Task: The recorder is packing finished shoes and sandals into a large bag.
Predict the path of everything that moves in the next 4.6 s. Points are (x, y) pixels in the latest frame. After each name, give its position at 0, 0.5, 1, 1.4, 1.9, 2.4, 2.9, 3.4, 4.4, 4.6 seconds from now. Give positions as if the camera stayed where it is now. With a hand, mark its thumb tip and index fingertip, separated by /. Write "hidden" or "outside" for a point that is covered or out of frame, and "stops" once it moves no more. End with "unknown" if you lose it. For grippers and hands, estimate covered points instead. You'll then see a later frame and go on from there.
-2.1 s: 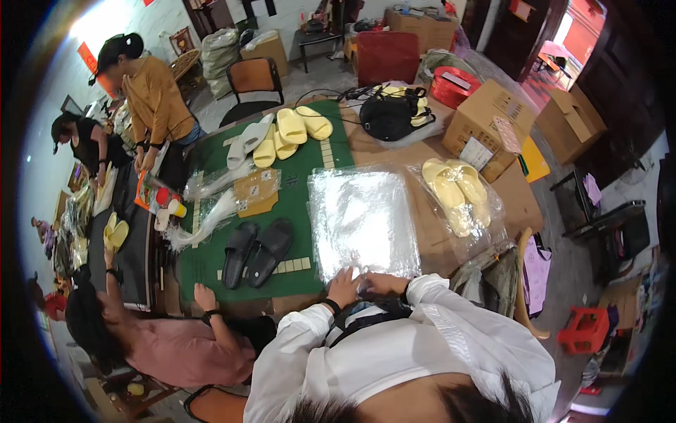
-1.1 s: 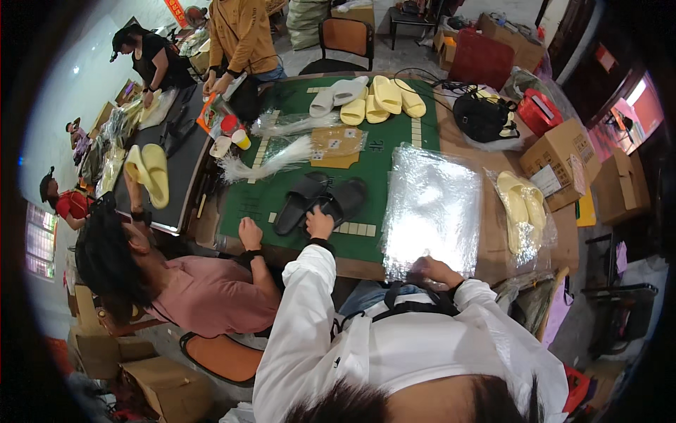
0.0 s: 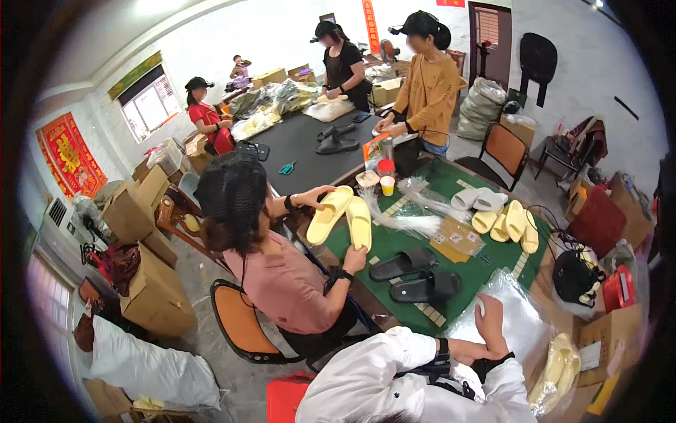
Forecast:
pair of black slides: (415, 278) (415, 278) (415, 278) (415, 278) (420, 277) (429, 279) (427, 279) (500, 283) (500, 327) (500, 327)
bagged yellow slides: (555, 375) (555, 375) (555, 375) (555, 375) (555, 375) (555, 375) (555, 375) (555, 375) (566, 383) (564, 389)
left hand: (502, 355)/(505, 362) (473, 303)/(474, 300) (471, 317)/(478, 314) (446, 307)/(449, 300) (429, 272)/(413, 268) (431, 276)/(409, 265) (427, 272)/(422, 269) (489, 278)/(485, 278) (439, 389)/(452, 387) (438, 386)/(451, 381)
right hand: (480, 307)/(482, 296) (454, 331)/(454, 332) (434, 342)/(426, 344) (433, 353)/(444, 342) (448, 367)/(458, 359) (449, 377)/(462, 371) (446, 377)/(454, 372) (459, 384)/(467, 378) (546, 389)/(543, 388) (556, 385)/(555, 383)

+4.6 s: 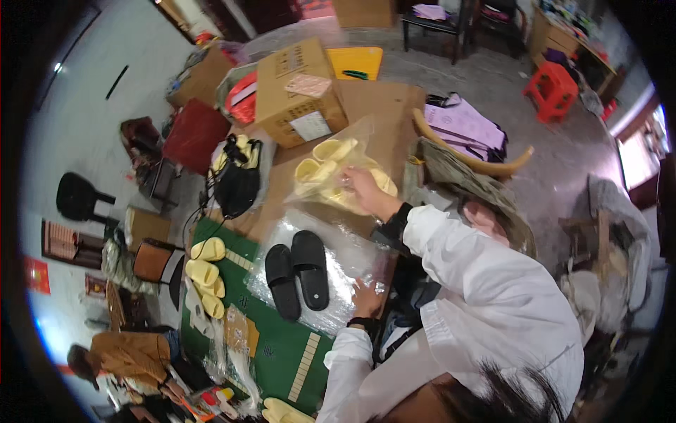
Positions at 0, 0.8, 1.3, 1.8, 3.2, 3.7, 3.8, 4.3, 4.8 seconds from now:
bagged yellow slides: (343, 174) (539, 297) (489, 236) (464, 224) (454, 221) (460, 214) stops
large green woven sack: (470, 201) (458, 217) (475, 215) (463, 218) (461, 221) (466, 218) (468, 214) (451, 213) (444, 187)
left hand: (383, 294)/(374, 280) (449, 257)/(423, 241) (417, 243)/(422, 245) (414, 259)/(417, 250) (427, 268)/(423, 271) (416, 225)/(419, 225) (423, 219)/(426, 219) (383, 283)/(383, 282) (370, 302)/(359, 291)
right hand: (344, 174)/(341, 177) (555, 281)/(545, 284) (474, 236)/(468, 234) (479, 220)/(481, 217) (442, 246)/(440, 236) (442, 264)/(442, 247) (446, 261)/(446, 244) (448, 255)/(445, 239) (355, 296)/(338, 283)

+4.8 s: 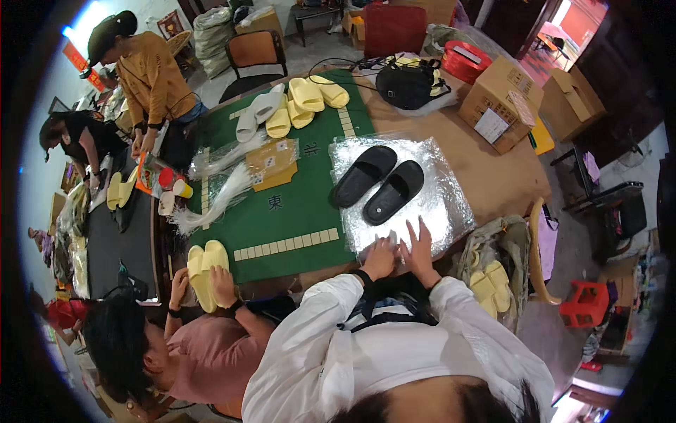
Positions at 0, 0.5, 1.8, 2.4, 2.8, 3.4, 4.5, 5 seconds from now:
pair of black slides: (379, 184) (378, 184) (491, 180) (491, 180) (491, 180) (491, 180) (471, 186) (427, 194)
stack of clear plastic bags: (399, 199) (399, 199) (397, 195) (380, 197) (366, 200) (362, 191) stops
left hand: (392, 260)/(394, 245) (383, 263)/(388, 250) (362, 228)/(330, 222) (351, 229)/(341, 222) (336, 229)/(340, 229) (333, 235)/(326, 227) (347, 231)/(339, 227) (359, 233)/(363, 216)
right hand: (402, 243)/(410, 221) (366, 199)/(372, 183) (426, 221)/(432, 203) (381, 219)/(382, 210) (359, 243)/(360, 229) (462, 206)/(464, 203) (473, 186)/(476, 184) (434, 200)/(435, 197)

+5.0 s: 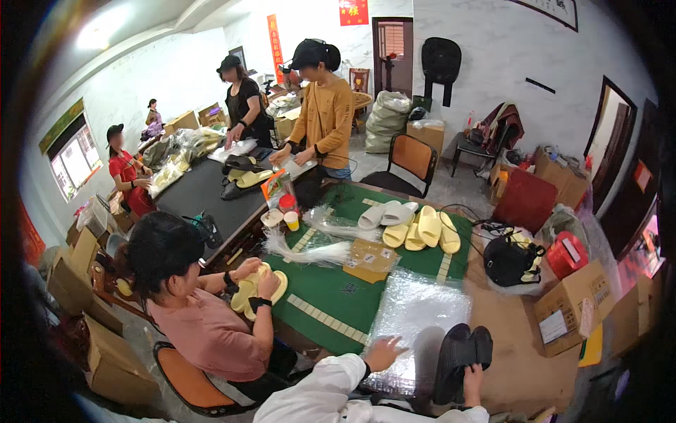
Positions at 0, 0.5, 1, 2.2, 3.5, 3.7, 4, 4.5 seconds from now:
pair of black slides: (464, 360) (430, 363) (422, 368) (427, 382) (421, 377) (419, 376) (425, 373) (433, 370)
left hand: (390, 355)/(403, 345) (388, 381)/(398, 372) (390, 370)/(403, 359) (411, 347)/(416, 341) (406, 353)/(413, 347) (406, 348)/(412, 342) (407, 356)/(416, 349) (411, 358)/(423, 350)
right hand: (465, 367)/(468, 366) (439, 371)/(445, 375) (439, 374)/(437, 373) (438, 383)/(439, 385) (427, 382)/(429, 383) (425, 382)/(427, 384) (431, 378)/(433, 382) (432, 375)/(435, 374)

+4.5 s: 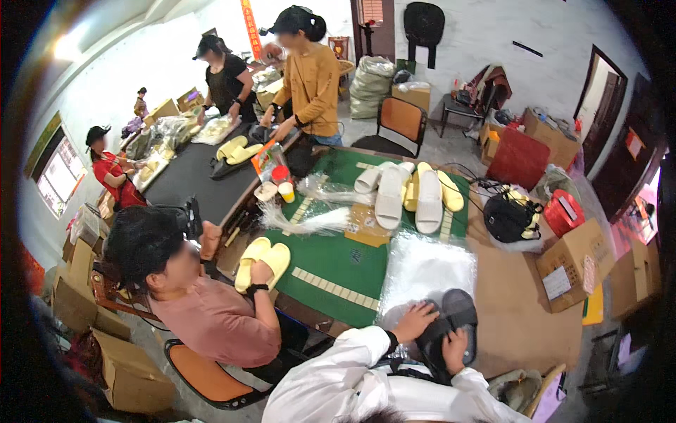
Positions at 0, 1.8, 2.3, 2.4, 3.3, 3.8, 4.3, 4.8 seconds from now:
pair of black slides: (448, 331) (449, 321) (447, 318) (444, 316) (437, 324) (436, 323) (446, 322) (435, 316)
left hand: (425, 321)/(436, 312) (432, 344)/(448, 340) (437, 347)/(450, 344) (436, 347)/(449, 343) (403, 318)/(401, 309) (400, 322)/(403, 315) (413, 322)/(415, 315) (406, 306)/(403, 308)
right hand: (447, 336)/(450, 335) (439, 339)/(449, 328) (436, 335)/(447, 325) (433, 334)/(445, 324) (432, 332)/(441, 325) (430, 333)/(441, 323) (442, 334)/(452, 325) (433, 335)/(441, 325)

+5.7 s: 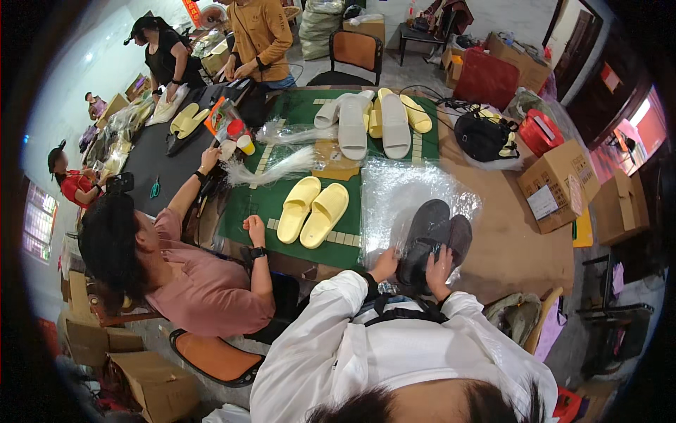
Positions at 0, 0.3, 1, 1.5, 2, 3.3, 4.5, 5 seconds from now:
pair of black slides: (434, 243) (436, 238) (417, 233) (418, 237) (418, 236) (419, 227) stops
left hand: (396, 258)/(398, 252) (404, 276)/(408, 271) (394, 260)/(397, 258) (391, 266)/(391, 265) (391, 268)/(389, 267) (399, 273)/(394, 273) (393, 273)/(390, 273) (400, 283)/(399, 286)
right hand: (432, 255)/(444, 245) (434, 251)/(446, 241) (426, 262)/(438, 245) (413, 287)/(435, 257) (422, 283)/(433, 262) (408, 279)/(407, 263) (426, 273)/(432, 267) (405, 273)/(406, 255)

